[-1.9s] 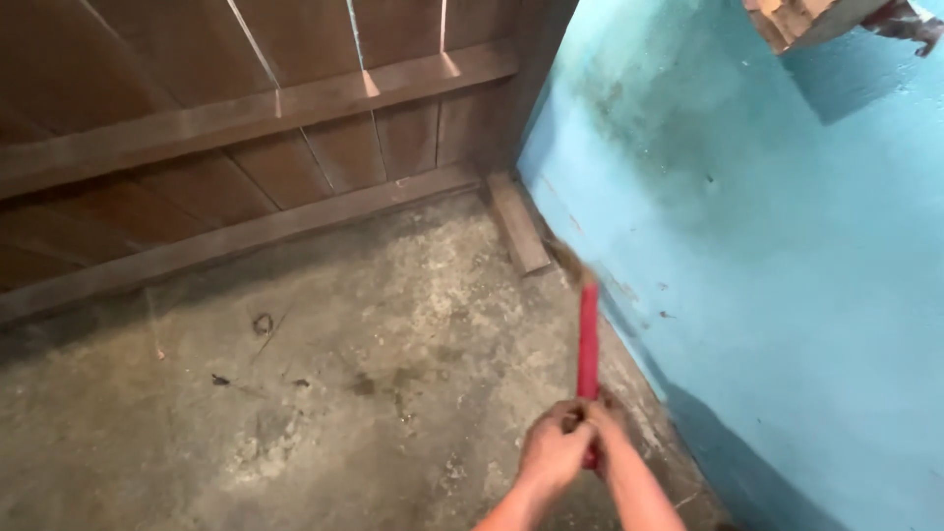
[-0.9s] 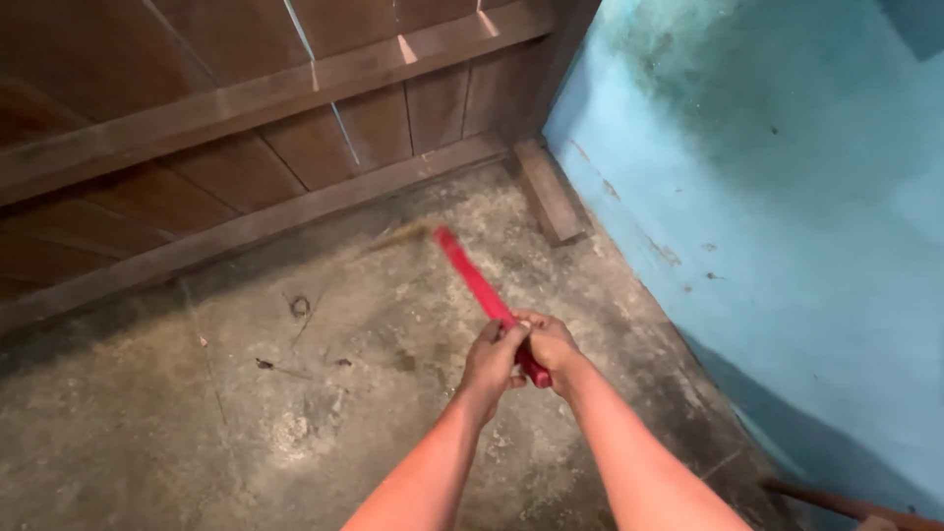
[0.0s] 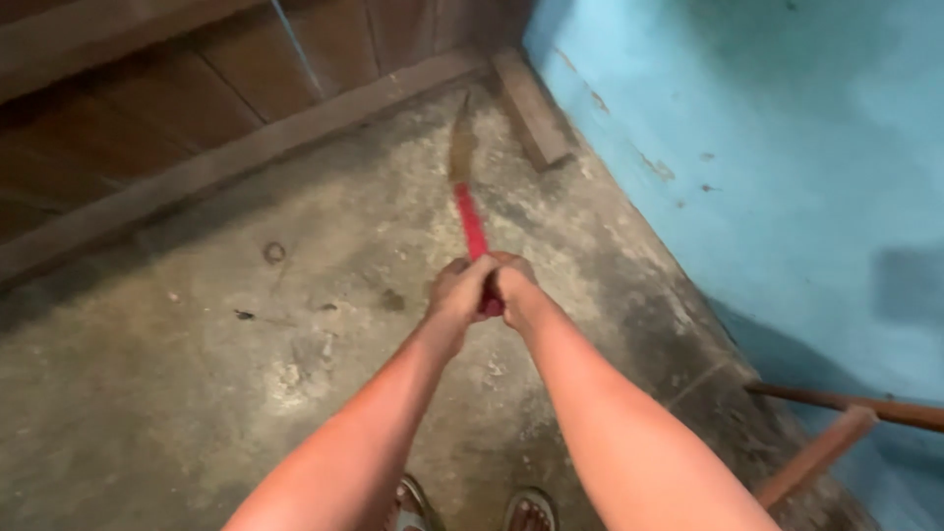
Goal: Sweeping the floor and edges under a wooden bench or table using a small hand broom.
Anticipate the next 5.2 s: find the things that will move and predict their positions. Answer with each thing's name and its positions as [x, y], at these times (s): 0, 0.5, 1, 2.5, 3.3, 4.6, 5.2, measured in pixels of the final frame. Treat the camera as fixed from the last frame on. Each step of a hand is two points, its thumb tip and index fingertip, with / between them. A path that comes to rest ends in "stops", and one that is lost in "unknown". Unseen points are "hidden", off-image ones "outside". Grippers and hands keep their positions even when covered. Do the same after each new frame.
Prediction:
grass broom with red handle: [468, 211] [478, 211] [463, 203] [426, 157] [408, 129] [487, 185] [496, 173]
left hand: [490, 259]/[495, 265] [481, 266]/[484, 271] [457, 265]/[464, 258] [380, 192]/[347, 103] outside outside [203, 5]/outside
right hand: [481, 260]/[475, 253] [472, 270]/[468, 260] [467, 260]/[463, 246] [429, 184]/[428, 189] [413, 153]/[410, 159] [483, 273]/[502, 245] [490, 240]/[509, 216]

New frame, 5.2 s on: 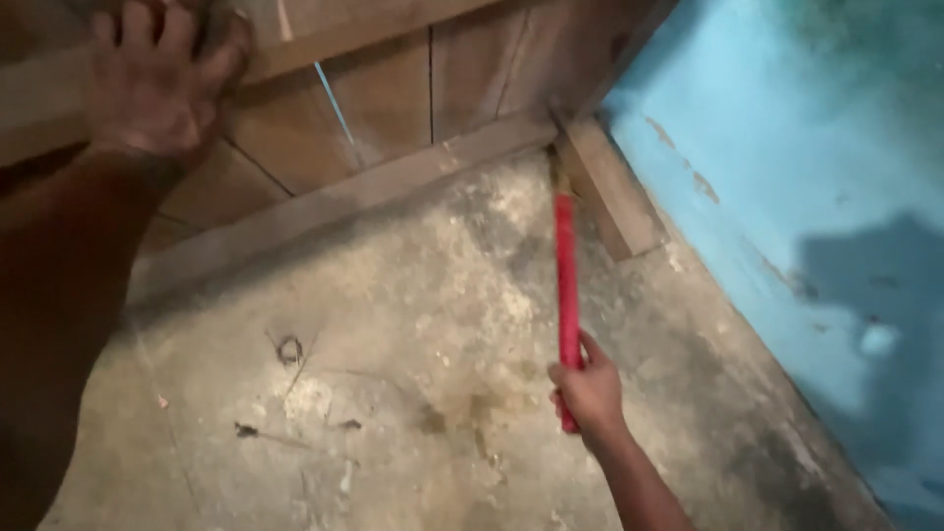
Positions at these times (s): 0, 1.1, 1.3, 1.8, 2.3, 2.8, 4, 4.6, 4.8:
grass broom with red handle: [566, 277] [473, 254] [489, 256] [564, 294] [647, 276] [707, 246] [839, 147] [731, 164] [751, 241]
left hand: [201, 81]/[223, 52] [290, 162]/[217, 28] [322, 169]/[220, 42] [330, 162]/[257, 71] [612, 449]/[620, 423] [755, 480]/[678, 433] [813, 371]/[792, 359] [868, 222]/[833, 224] [934, 244]/[912, 272]
right hand: [559, 370]/[581, 332] [498, 321]/[502, 290] [475, 324]/[490, 290] [547, 405]/[569, 358] [618, 433]/[649, 384] [735, 431]/[749, 371] outside [782, 249]/[780, 261] [811, 288]/[815, 278]

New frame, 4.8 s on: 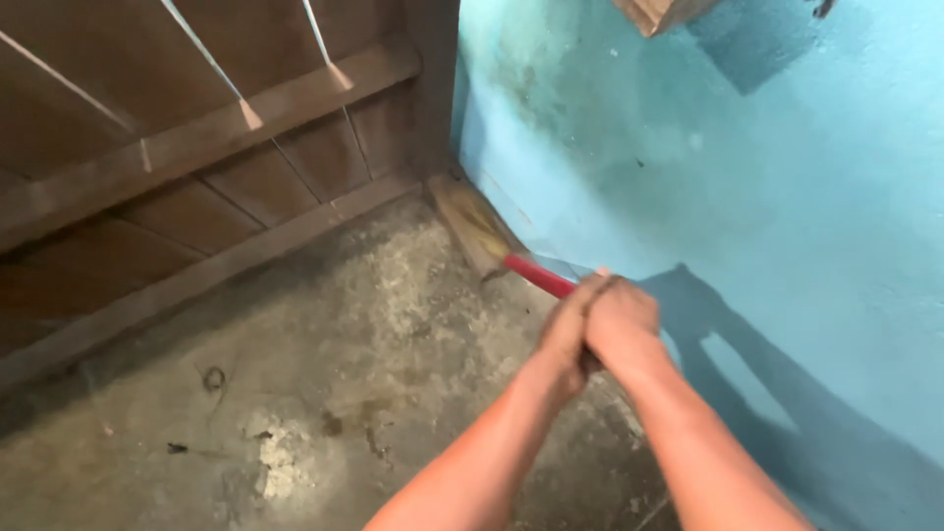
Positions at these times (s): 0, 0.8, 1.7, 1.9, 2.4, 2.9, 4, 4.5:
grass broom with red handle: [534, 273] [563, 306] [520, 212] [553, 227] [517, 218] [561, 218] [529, 273] [528, 284]
left hand: [598, 269]/[616, 287] [623, 275]/[639, 302] [566, 222]/[582, 231] [606, 213]/[622, 230] [573, 245]/[571, 253] [614, 223]/[618, 243] [567, 280]/[577, 295] [567, 290]/[574, 307]
right hand: [598, 303]/[606, 295] [620, 319]/[624, 314] [559, 253]/[563, 257] [593, 257]/[596, 261] [557, 269]/[560, 272] [593, 262]/[599, 262] [551, 320]/[553, 312] [543, 344]/[549, 325]

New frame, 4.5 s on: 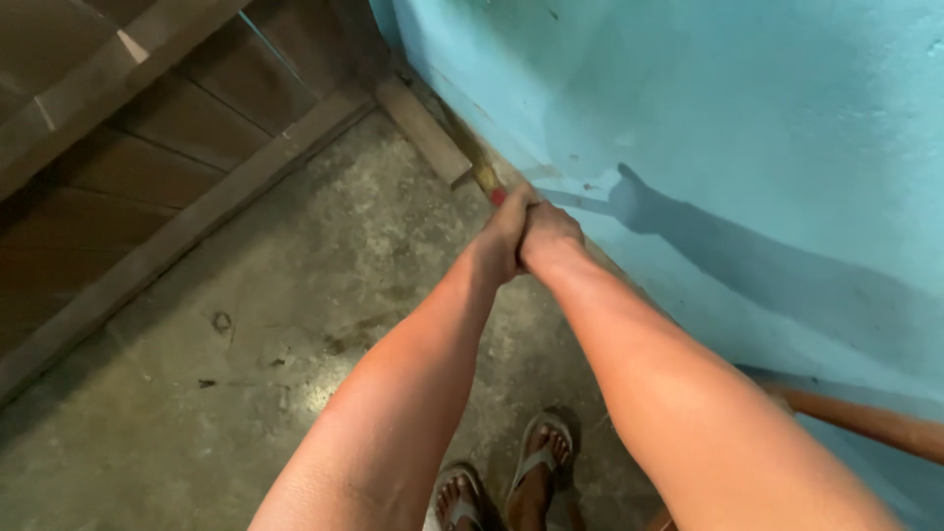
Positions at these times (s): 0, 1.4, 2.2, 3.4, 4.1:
grass broom with red handle: [497, 195] [552, 338] [376, 389] [363, 388] [336, 343]
left hand: [536, 193]/[552, 210] [593, 401]/[592, 409] [503, 457]/[473, 431] [453, 519]/[443, 488] [462, 485]/[434, 421]
right hand: [525, 256]/[530, 234] [560, 416]/[584, 413] [452, 484]/[471, 447] [459, 449]/[442, 443] [453, 452]/[448, 421]

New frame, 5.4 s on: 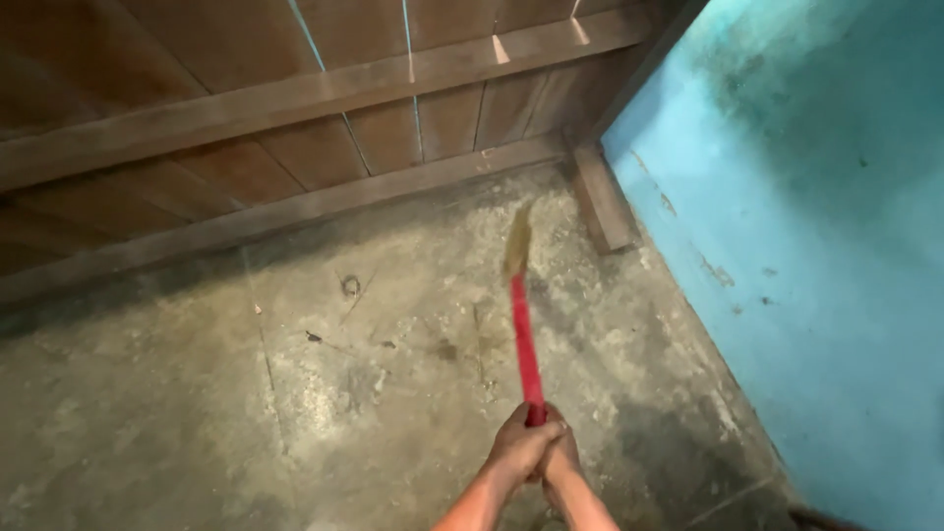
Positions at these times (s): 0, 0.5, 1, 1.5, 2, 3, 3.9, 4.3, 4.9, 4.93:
grass broom with red handle: [522, 317] [581, 277] [585, 252] [501, 263] [445, 282] [513, 250] [520, 303] [468, 313] [495, 352] [501, 352]
left hand: [562, 426]/[552, 414] [623, 378]/[601, 360] [623, 359]/[601, 342] [568, 360]/[538, 345] [562, 342]/[527, 336] [560, 345]/[525, 316] [565, 416]/[556, 402] [515, 461]/[504, 429] [545, 474]/[533, 451] [550, 477]/[536, 450]
right hand: [530, 422]/[526, 410] [592, 372]/[584, 363] [589, 339]/[579, 342] [540, 366]/[537, 346] [529, 343]/[515, 338] [514, 352]/[507, 342] [504, 428]/[500, 412] [511, 439]/[503, 424] [544, 429]/[530, 417] [547, 430]/[533, 418]

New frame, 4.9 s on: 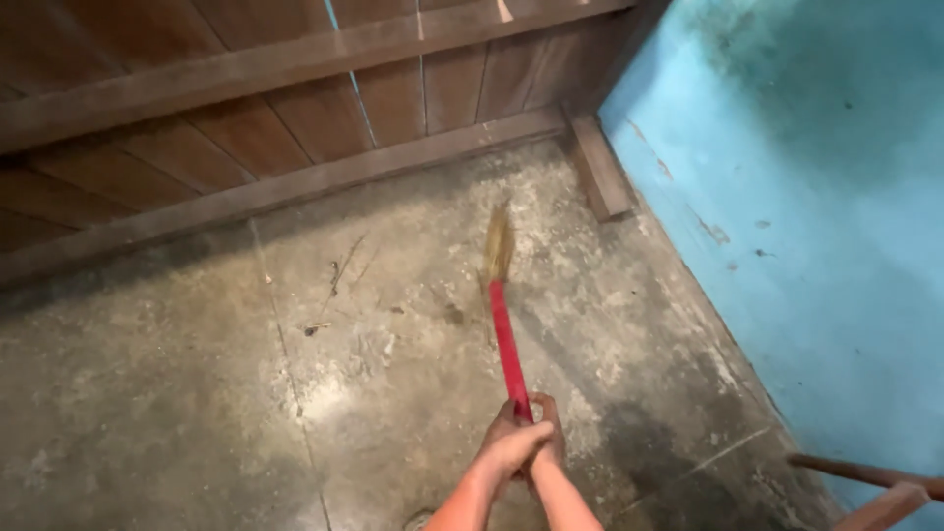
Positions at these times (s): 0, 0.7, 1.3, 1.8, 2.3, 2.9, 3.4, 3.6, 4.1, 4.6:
grass broom with red handle: [503, 324] [606, 386] [606, 400] [502, 383] [539, 407] [520, 405] [404, 389] [460, 400] [338, 352] [354, 381]
left hand: [547, 429]/[535, 408] outside/[599, 465] outside/[580, 492] [543, 521]/[514, 478] outside/[523, 508] outside/[492, 509] outside/[403, 518] outside/[436, 513] [380, 482]/[349, 440] [383, 485]/[380, 450]
right hand: [547, 402]/[534, 391] [592, 465]/[578, 446] [567, 491]/[589, 471] [521, 465]/[510, 456] [540, 502]/[522, 497] [493, 510]/[518, 476] [413, 527]/[433, 490] [473, 494]/[453, 491] [374, 448]/[389, 417] [387, 444]/[407, 420]

